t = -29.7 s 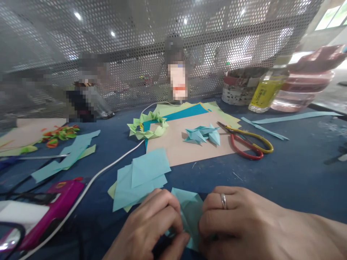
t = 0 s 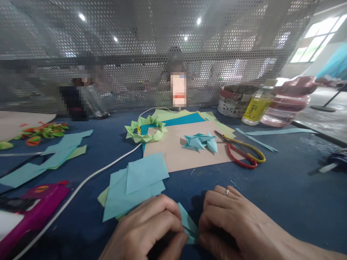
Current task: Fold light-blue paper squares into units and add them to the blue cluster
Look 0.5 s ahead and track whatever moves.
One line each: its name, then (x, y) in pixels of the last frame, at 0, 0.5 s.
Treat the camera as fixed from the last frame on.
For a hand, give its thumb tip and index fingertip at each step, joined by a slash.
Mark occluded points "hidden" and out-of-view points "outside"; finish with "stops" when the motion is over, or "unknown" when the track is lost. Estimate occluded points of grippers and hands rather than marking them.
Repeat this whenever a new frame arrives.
left hand: (173, 224)/(180, 239) (186, 219)/(180, 233)

